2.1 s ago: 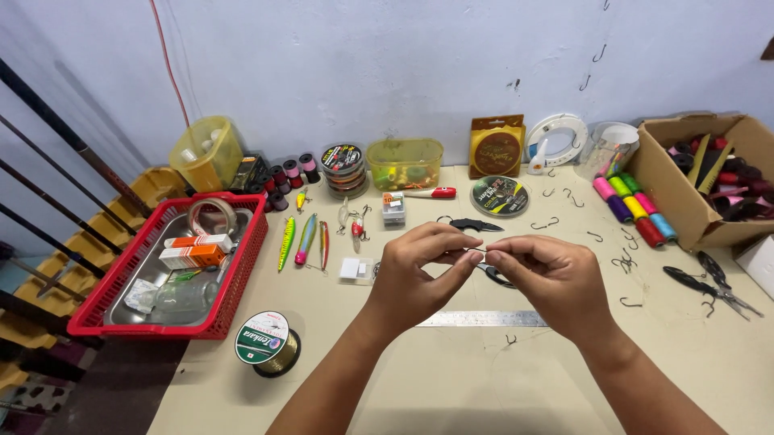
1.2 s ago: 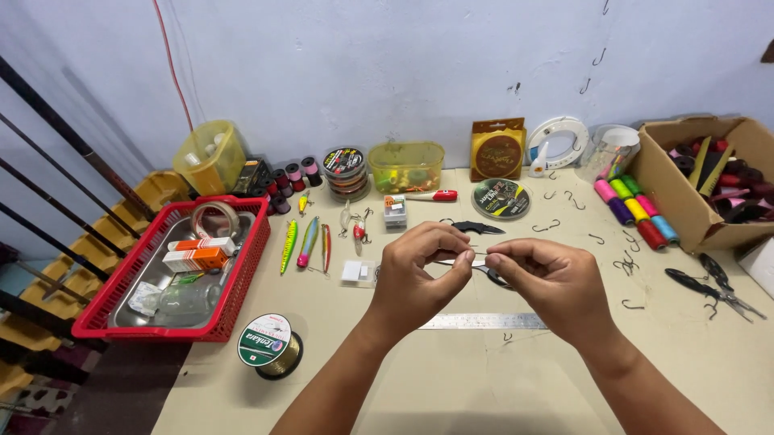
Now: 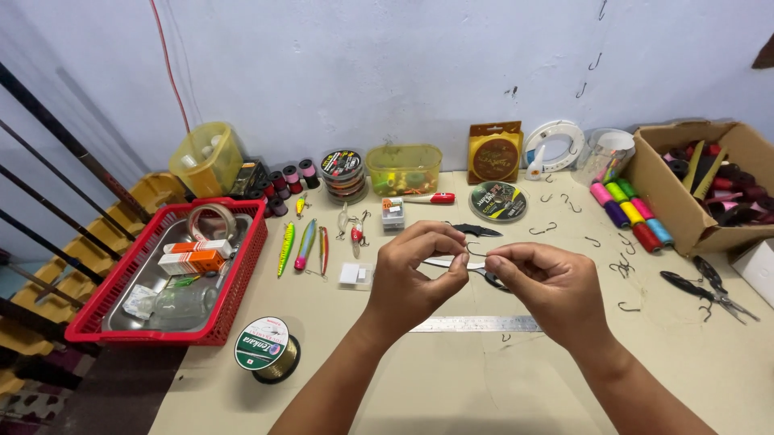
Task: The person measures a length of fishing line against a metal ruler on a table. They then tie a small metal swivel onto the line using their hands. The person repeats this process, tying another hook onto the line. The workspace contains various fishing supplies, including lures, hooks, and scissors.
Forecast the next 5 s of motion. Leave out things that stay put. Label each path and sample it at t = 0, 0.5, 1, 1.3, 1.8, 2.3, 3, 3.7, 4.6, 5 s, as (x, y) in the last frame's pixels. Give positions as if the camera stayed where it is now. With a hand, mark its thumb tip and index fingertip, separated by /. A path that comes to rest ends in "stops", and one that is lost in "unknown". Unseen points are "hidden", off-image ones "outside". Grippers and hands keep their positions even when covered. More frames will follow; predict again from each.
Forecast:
thin clear fishing line: (484, 255) (482, 263) (486, 268) (486, 266) (485, 269) (484, 261) (477, 261) (445, 291) (416, 319) (413, 319)
dark metal fishing hook: (472, 248) (469, 257) (474, 265) (476, 265) (479, 269) (465, 252) (456, 247) (422, 291) (393, 319) (387, 318)
dark metal fishing hook: (505, 338) (505, 338) (494, 347) (493, 346) (493, 348) (494, 345) (503, 348) (503, 349) (551, 327) (551, 327)
left hand: (467, 260)/(464, 256) (461, 254)/(458, 250) (463, 255)/(464, 244) (464, 268)/(473, 257) (470, 265)/(474, 264) (449, 246)/(456, 248) (437, 238)/(450, 238) (408, 293)/(415, 294) (379, 320)/(385, 319) (375, 319)/(379, 321)
right hand: (493, 261)/(488, 258) (491, 267)/(487, 266) (496, 269)/(488, 272) (496, 263)/(487, 265) (493, 270)/(484, 272) (495, 266)/(487, 267) (491, 270)/(480, 264) (457, 292)/(454, 291) (431, 321)/(434, 322) (429, 318)/(432, 320)

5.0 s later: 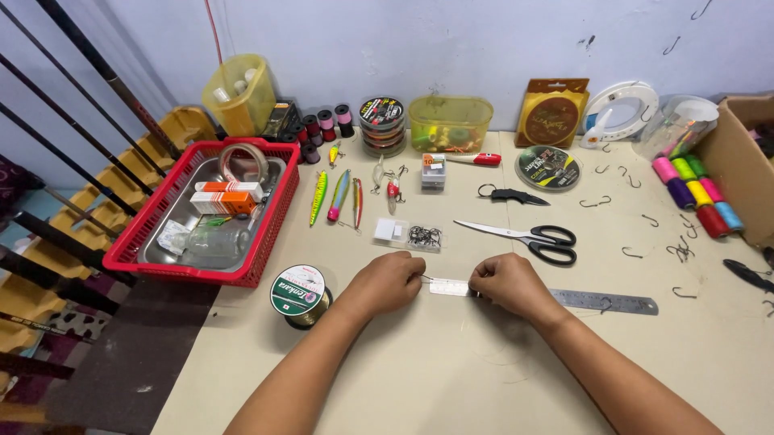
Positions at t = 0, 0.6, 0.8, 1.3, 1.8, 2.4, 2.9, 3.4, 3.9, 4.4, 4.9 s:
thin clear fishing line: (455, 282) (454, 283) (452, 282) (452, 282) (454, 281) (484, 239) (507, 235) (507, 235) (508, 226) (545, 210) (539, 226)
dark metal fishing hook: (427, 278) (425, 280) (424, 279) (426, 279) (427, 276) (455, 227) (505, 234) hidden hidden hidden hidden
dark metal fishing hook: (605, 304) (605, 304) (605, 304) (605, 304) (605, 304) (551, 322) (622, 308) (622, 308) (622, 308) (593, 314) (592, 309)
left hand: (415, 277)/(418, 280) (412, 277)/(416, 281) (413, 278)/(417, 281) (415, 277)/(420, 280) (414, 275)/(421, 276) (445, 244)/(446, 230) (499, 249)/(504, 235) (499, 247)/(507, 231) (504, 227)/(504, 217) (539, 206)/(541, 202) (532, 214)/(534, 210)
right hand: (472, 282)/(473, 285) (471, 281)/(472, 283) (469, 282)/(470, 284) (469, 281)/(471, 284) (469, 283)/(470, 288) (498, 247)/(489, 250) (512, 239)/(507, 236) (511, 242)/(507, 238) (566, 218)/(509, 216) (617, 202)/(553, 197) (545, 236)/(541, 217)

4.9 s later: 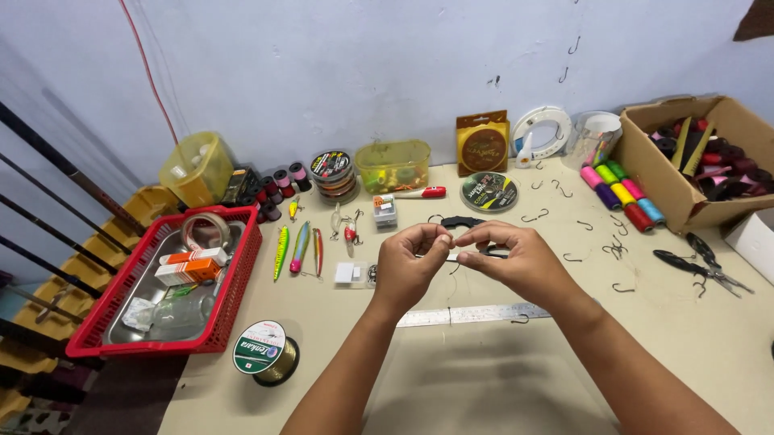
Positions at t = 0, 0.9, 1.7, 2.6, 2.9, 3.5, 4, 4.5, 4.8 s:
dark metal fishing hook: (449, 317) (459, 298) (459, 318) (447, 306) (442, 315) (423, 325) (433, 321) (438, 331) (434, 327)
left hand: (446, 242)/(449, 238) (441, 239)/(446, 238) (444, 239)/(449, 238) (447, 240)/(453, 238) (438, 240)/(442, 239) (452, 251)/(455, 248) stops
right hand: (459, 260)/(456, 243) (468, 264)/(461, 258) (468, 256)/(461, 260) (468, 262)/(459, 260) (478, 256)/(469, 257) (467, 255)/(463, 251) (468, 248)/(465, 243) (471, 248)/(471, 243) (476, 247)/(471, 247)

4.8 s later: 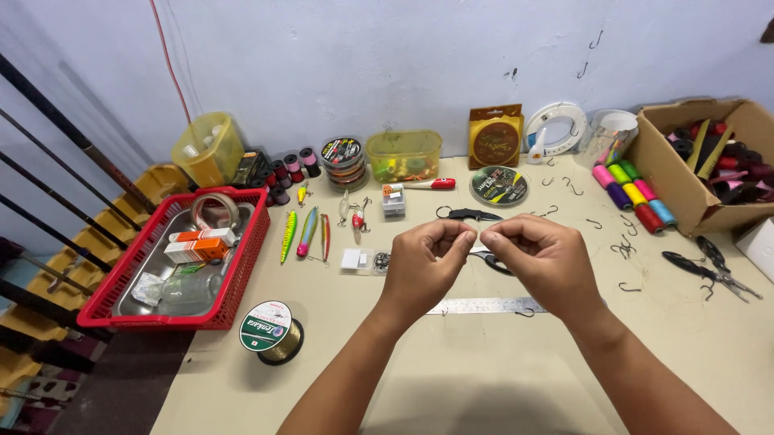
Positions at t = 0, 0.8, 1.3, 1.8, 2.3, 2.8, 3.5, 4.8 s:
dark metal fishing hook: (444, 313) (442, 313) (450, 319) (435, 310) (443, 317) (437, 313) (430, 313) (431, 323)
right hand: (490, 235)/(484, 235) (485, 245)/(486, 246) (485, 246)/(484, 244) (485, 242)/(479, 234) (494, 232)/(503, 212) (484, 249)/(474, 235) (482, 252)/(473, 248) (495, 254)/(496, 249)

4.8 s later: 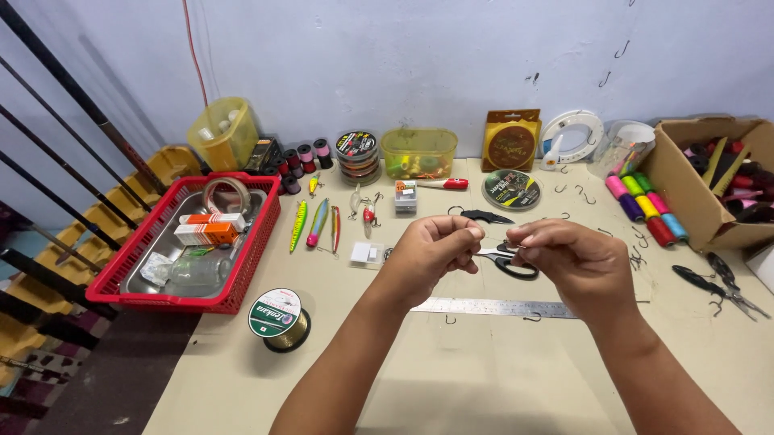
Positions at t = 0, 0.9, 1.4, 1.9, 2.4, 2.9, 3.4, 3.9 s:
thin clear fishing line: (495, 237) (498, 239) (496, 243) (492, 250) (500, 238) (496, 243) (488, 252) (496, 251)
dark metal fishing hook: hidden (505, 233) (497, 249) (495, 254) (510, 228) (500, 240) (490, 259) (501, 254)
left hand: (479, 235)/(483, 237) (491, 241)/(495, 236) (489, 248)/(490, 246) (484, 250)/(489, 251) (489, 243)/(494, 238) (487, 243)/(490, 241) (486, 258)/(488, 259) (487, 260)/(492, 259)
right hand: (520, 254)/(522, 249) (514, 245)/(514, 227) (505, 254)/(500, 236) (502, 262)/(499, 254) (515, 241)/(517, 226) (509, 250)/(506, 236) (501, 261)/(489, 253) (510, 254)/(508, 250)

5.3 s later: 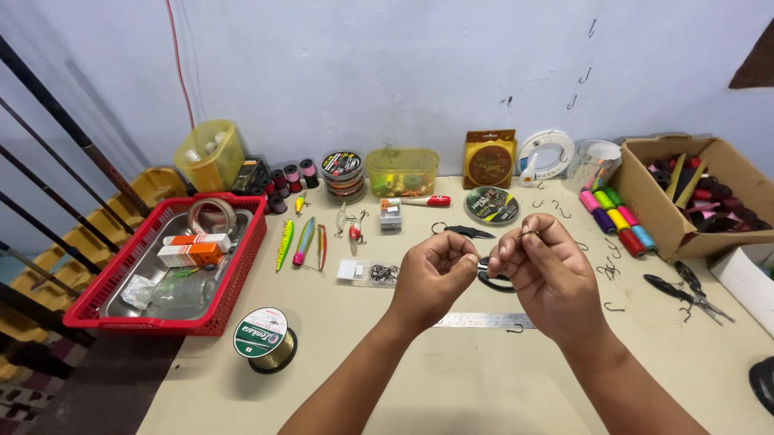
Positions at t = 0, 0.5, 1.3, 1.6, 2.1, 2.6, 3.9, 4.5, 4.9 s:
thin clear fishing line: (490, 250) (489, 251) (499, 244) (501, 241) (498, 242) (501, 244) (645, 306) (596, 259) (462, 275)
dark metal fishing hook: (522, 232) (522, 232) (531, 228) (535, 232) (539, 230) (541, 228) outside outside (560, 268)
dark metal fishing hook: (515, 329) (515, 329) (515, 329) (513, 331) (499, 332) (498, 331) (635, 344) (655, 382) (556, 354)
dark metal fishing hook: hidden hidden hidden hidden hidden (447, 300) (529, 342) (597, 371) (464, 301)
left hand: (476, 260)/(482, 256) (473, 263)/(478, 259) (477, 250)/(474, 265) (471, 249)/(447, 287) (461, 251)/(440, 290) (469, 245)/(467, 264) (497, 414)/(496, 369) (424, 265)/(425, 285) (356, 271)/(353, 275)
right hand: (532, 239)/(528, 231) (533, 238)/(526, 231) (539, 233)/(532, 224) (534, 238)/(530, 229) (540, 235)/(535, 226) (560, 224)/(562, 217) outside outside (566, 269)/(561, 265)

